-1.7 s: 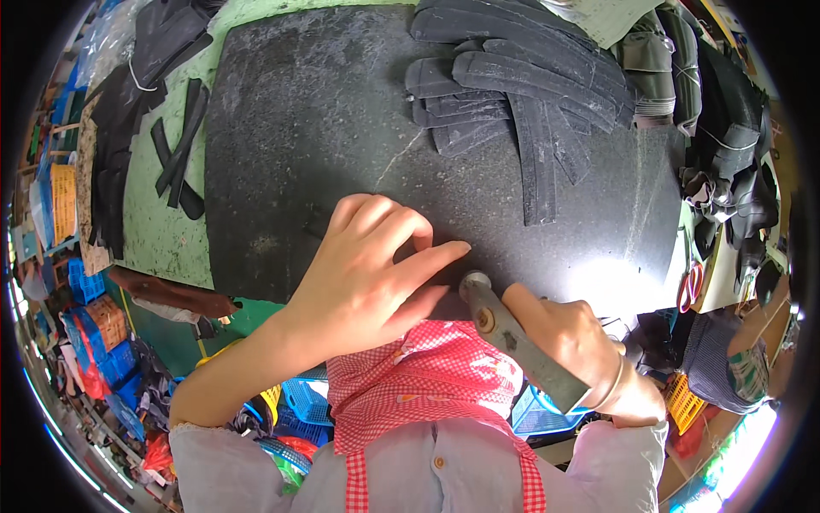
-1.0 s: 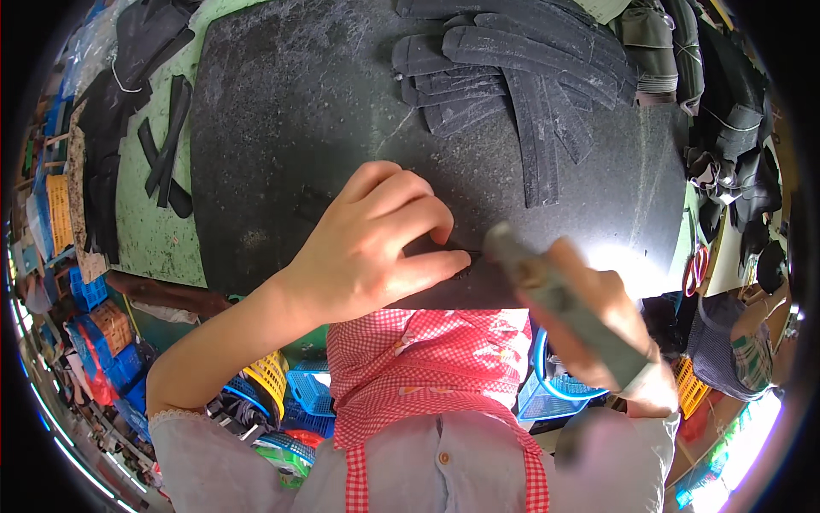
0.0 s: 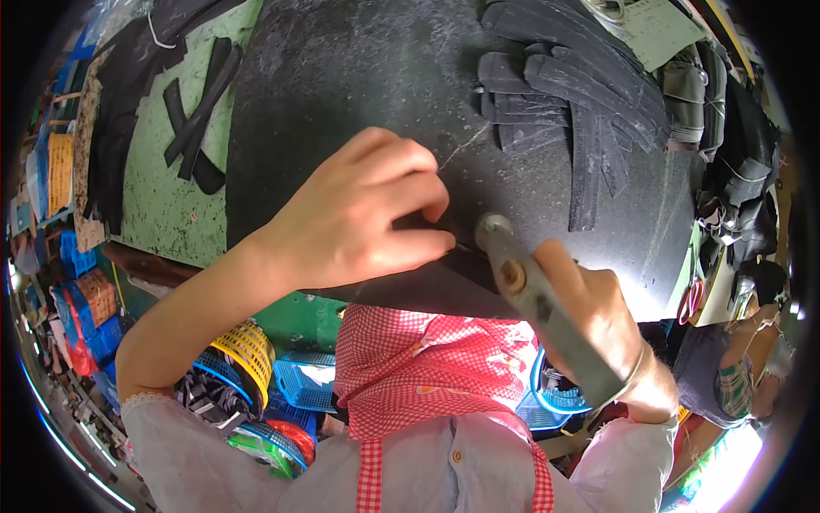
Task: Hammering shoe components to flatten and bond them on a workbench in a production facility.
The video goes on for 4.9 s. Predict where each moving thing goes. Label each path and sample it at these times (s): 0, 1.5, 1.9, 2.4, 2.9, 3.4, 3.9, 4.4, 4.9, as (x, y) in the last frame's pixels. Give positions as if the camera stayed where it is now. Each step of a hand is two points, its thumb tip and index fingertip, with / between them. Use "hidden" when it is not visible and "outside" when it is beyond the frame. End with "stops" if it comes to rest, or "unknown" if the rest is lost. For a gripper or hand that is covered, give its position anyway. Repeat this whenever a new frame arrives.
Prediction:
metal hammer: (545, 308) (445, 238) (592, 182) (638, 206) (542, 360) (534, 362) (583, 354) (555, 339) (543, 333)
black leather strip: (416, 223) (369, 223) (290, 166) (297, 104) stops
black leather strip: (593, 92) (593, 92) (593, 92) (615, 108) (470, 248) (478, 295) (472, 266) (460, 264) (430, 253)
left hand: (421, 249)/(439, 239) (392, 292)/(400, 269) (327, 179)/(332, 157) (573, 108)/(583, 96) (461, 289)/(502, 246) (466, 283)/(498, 275) (469, 285)/(493, 282) (453, 274)/(481, 270) (422, 265)/(448, 252)
right hand: (510, 303)/(521, 283) (424, 245)/(421, 208) (543, 199)/(544, 163) (610, 207)/(617, 189) (532, 349)/(543, 330) (524, 350)/(535, 329) (547, 344)/(556, 322) (537, 325)/(549, 308) (517, 310)/(528, 293)

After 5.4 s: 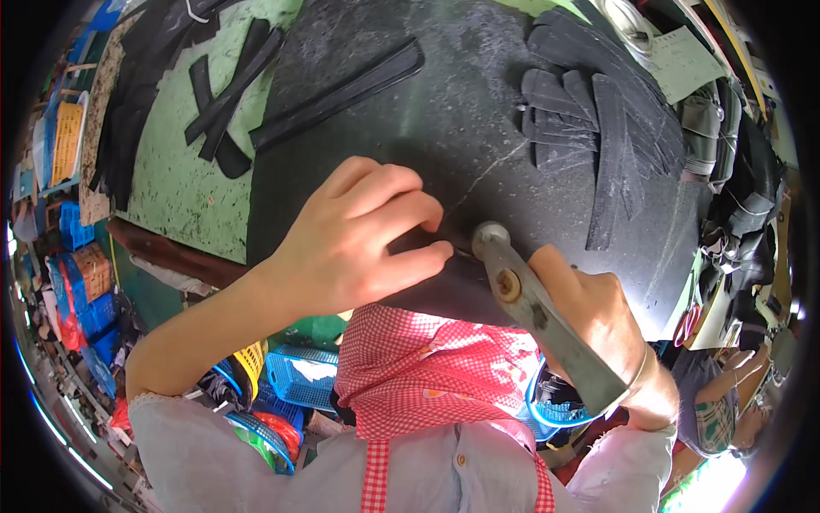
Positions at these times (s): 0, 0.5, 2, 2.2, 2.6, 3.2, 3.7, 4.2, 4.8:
metal hammer: (543, 321) (524, 285) (467, 271) (460, 276) (460, 280) (537, 224) (565, 356) (552, 355) (563, 333)
black leather strip: (420, 239) (423, 250) (408, 261) (387, 259) (394, 260) (463, 228) (470, 245) (478, 238) (484, 261)
left hand: (412, 258)/(438, 249) (385, 249)/(406, 239) (372, 261)/(375, 249) (366, 264)/(367, 252) (367, 272)/(369, 258) (480, 295)/(474, 261) (475, 275)/(509, 256) (478, 279)/(513, 263) (481, 276)/(512, 266)
right hand: (513, 307)/(525, 282) (486, 291)/(497, 258) (429, 264)/(432, 236) (434, 282)/(435, 240) (430, 274)/(429, 250) (490, 241)/(488, 224) (546, 346)/(556, 325) (536, 338)/(549, 329) (559, 314)/(572, 301)

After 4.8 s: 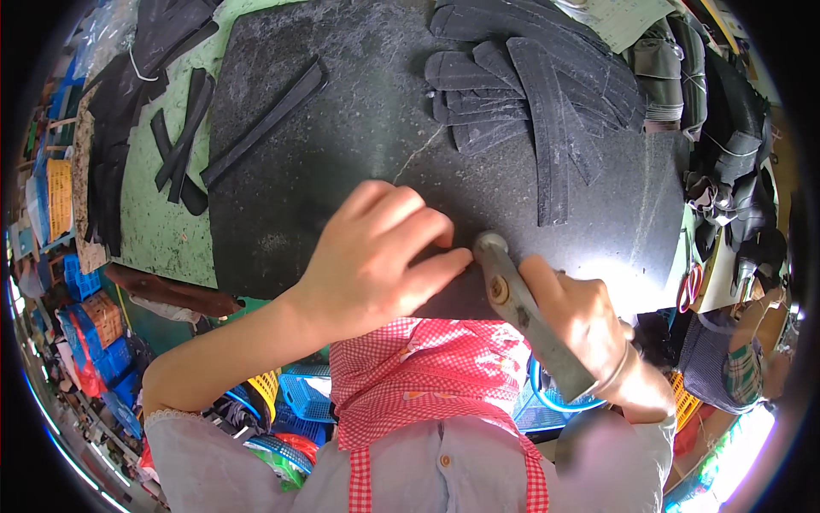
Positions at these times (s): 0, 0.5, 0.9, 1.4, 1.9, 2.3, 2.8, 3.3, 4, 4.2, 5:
metal hammer: (528, 318) (550, 292) (551, 304) (514, 295) (493, 287) (443, 306) (402, 286) (378, 262) (646, 180) (647, 217) (533, 358)
black leather strip: (425, 255) (420, 256) (412, 255) (386, 236) (383, 250) (358, 247) (319, 237) (317, 240) (264, 151) stops
black leather strip: (548, 126) (548, 126) (548, 126) (548, 126) (548, 126) (548, 126) (548, 126) (548, 126) (548, 126) (547, 104) (425, 253)
left hand: (433, 271)/(459, 256) (426, 268)/(452, 256) (418, 266)/(440, 256) (389, 259)/(413, 248) (363, 254)/(377, 235) (341, 247)/(348, 229) (310, 240)/(314, 225) (339, 309)/(346, 274) (473, 167)/(523, 149) (515, 207)/(535, 191) (438, 283)/(461, 270)
right hand: (522, 298)/(532, 282) (524, 294)/(527, 272) (513, 291)/(527, 269) (492, 293)/(500, 270) (458, 291)/(462, 265) (427, 289)/(430, 256) (387, 279)/(384, 245) (359, 271)/(352, 232) (611, 183)/(612, 163) (613, 225)/(619, 197) (520, 341)/(529, 324)

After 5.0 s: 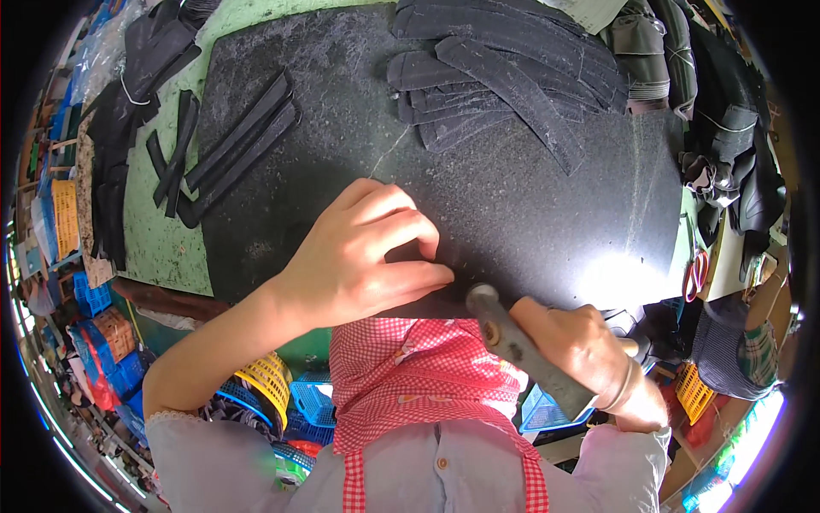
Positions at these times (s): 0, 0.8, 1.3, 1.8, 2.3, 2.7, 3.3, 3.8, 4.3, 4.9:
metal hammer: (525, 359) (516, 351) (493, 331) (469, 315) (444, 297) (434, 256) (386, 247) (369, 233) (352, 272) (350, 286)
black leather strip: (406, 253) (404, 237) (377, 233) (348, 231) (328, 238) (335, 250) (321, 251) (322, 253) (314, 261) (297, 278)
left hand: (426, 283)/(447, 269) (413, 282)/(433, 268) (387, 273)/(407, 259) (367, 261)/(374, 247) (336, 256)/(348, 239) (321, 251)/(326, 233) (307, 250)/(305, 234) (310, 255)/(304, 243) (302, 259)/(295, 245) (334, 291)/(324, 268)
right hand: (512, 341)/(521, 323) (512, 325)/(519, 310) (482, 315)/(489, 296) (455, 309)/(462, 273) (425, 290)/(425, 257) (407, 272)/(402, 242) (367, 269)/(353, 229) (346, 246)/(336, 232) (338, 260)/(330, 230) (341, 263)/(335, 240)

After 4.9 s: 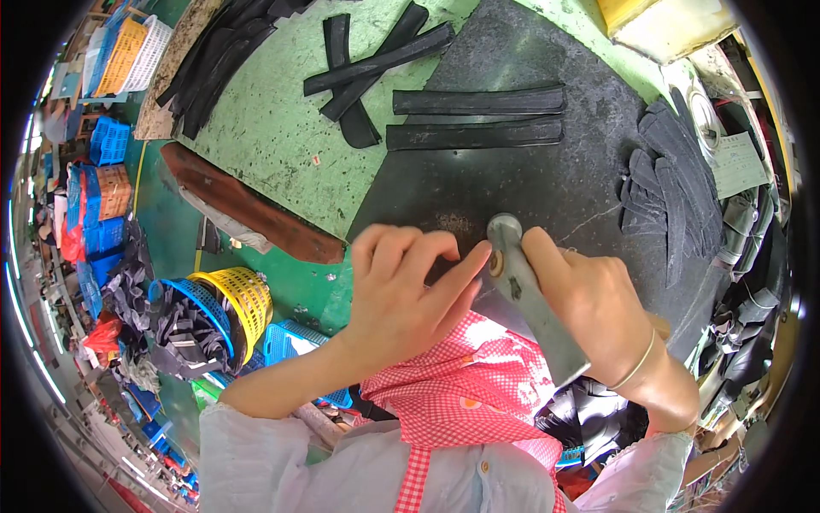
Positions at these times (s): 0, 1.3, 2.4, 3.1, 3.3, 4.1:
metal hammer: (529, 300) (585, 390) (608, 362) (598, 336) (596, 324) (576, 283)
black leather strip: (451, 263) (546, 271) (535, 284) (528, 270) (522, 261) (499, 230)
left hand: (466, 287)/(484, 266) (538, 309)/(568, 304) (522, 293)/(554, 293) (508, 258)/(531, 253) (501, 248)/(522, 241) (469, 212)/(492, 204)
right hand: (527, 276)/(536, 256) (579, 373)/(590, 366) (586, 352)/(604, 337) (576, 327)/(586, 310) (570, 320)/(581, 297) (550, 294)/(563, 259)

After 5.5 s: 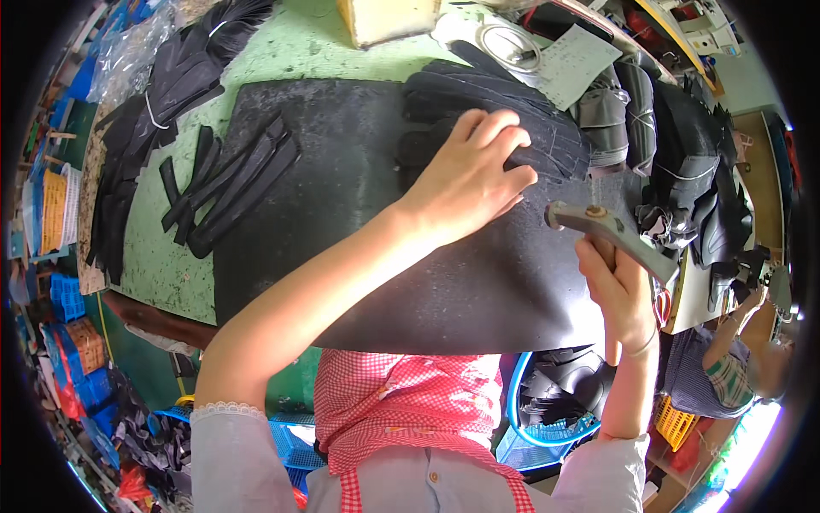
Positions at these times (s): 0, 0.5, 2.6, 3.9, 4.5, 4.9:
metal hammer: (612, 232) (489, 376) (480, 373) (464, 345) (437, 329) (419, 321)
black leather strip: (512, 160) (418, 308) (413, 331) (367, 278) (360, 294) (347, 292)
left hand: (508, 199)/(528, 181) (413, 322)/(439, 297) (419, 289)/(422, 283) (373, 303)/(386, 287) (344, 300)/(350, 283) (325, 296)/(335, 281)
right hand: (579, 248)/(579, 226) (485, 359)/(490, 345) (472, 354)/(479, 346) (452, 329)/(458, 314) (417, 322)/(425, 302) (393, 320)/(393, 292)

